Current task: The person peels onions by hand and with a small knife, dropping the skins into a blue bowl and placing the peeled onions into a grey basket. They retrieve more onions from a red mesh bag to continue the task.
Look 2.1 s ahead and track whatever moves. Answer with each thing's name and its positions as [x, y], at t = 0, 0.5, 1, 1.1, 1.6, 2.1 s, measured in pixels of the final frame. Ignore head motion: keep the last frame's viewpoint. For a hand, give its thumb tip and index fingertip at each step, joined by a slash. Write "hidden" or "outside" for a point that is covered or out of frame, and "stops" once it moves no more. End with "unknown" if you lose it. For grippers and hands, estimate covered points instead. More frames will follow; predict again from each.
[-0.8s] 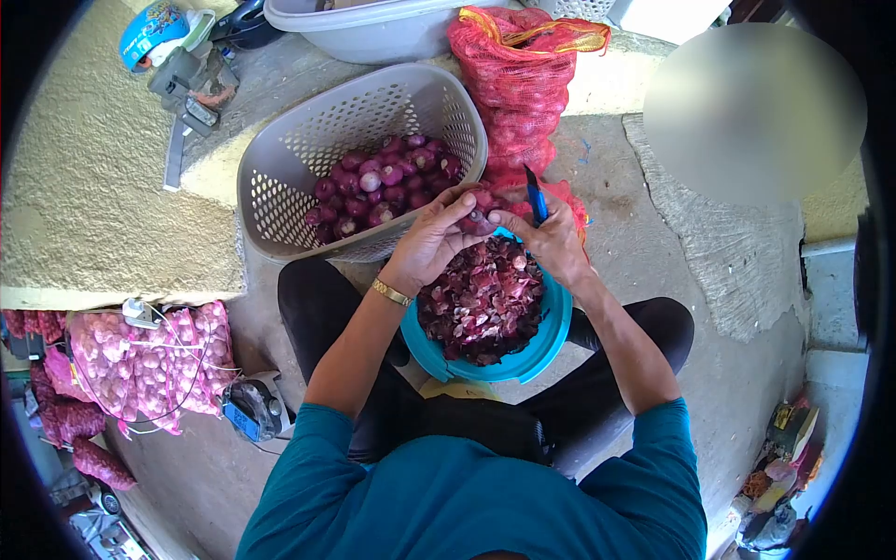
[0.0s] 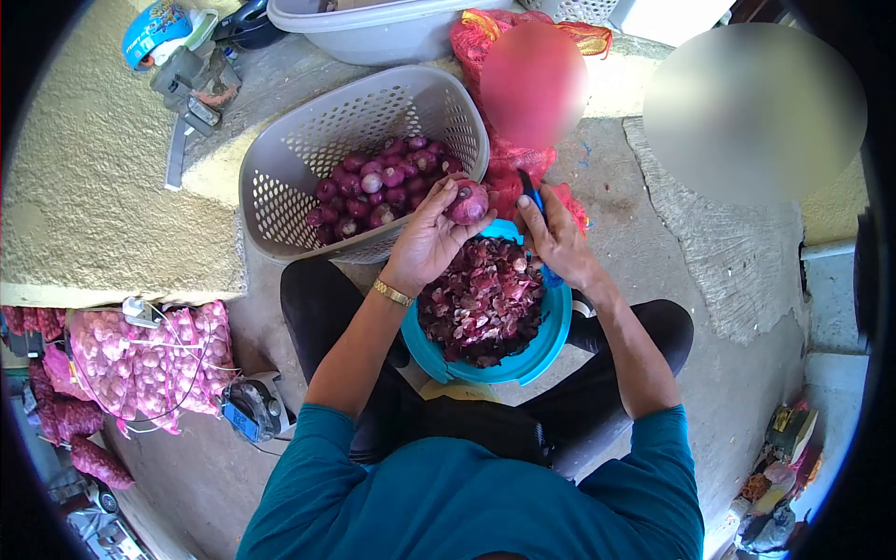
red onion: [468, 202] [480, 210] [478, 215] [477, 218] [476, 224] [469, 225]
small knife with blue handle: [535, 204] [529, 199] [515, 207] [509, 206] [500, 215] [496, 219]
left hand: [448, 188]/[465, 175] [455, 186]/[484, 186] [457, 190]/[483, 191] [457, 192]/[481, 192] [456, 196]/[481, 197] [457, 199]/[477, 198]
right hand: [517, 203]/[523, 205] [505, 212]/[506, 200] [497, 221]/[499, 209] [495, 220]/[498, 208] [494, 228]/[498, 214] [485, 233]/[490, 215]

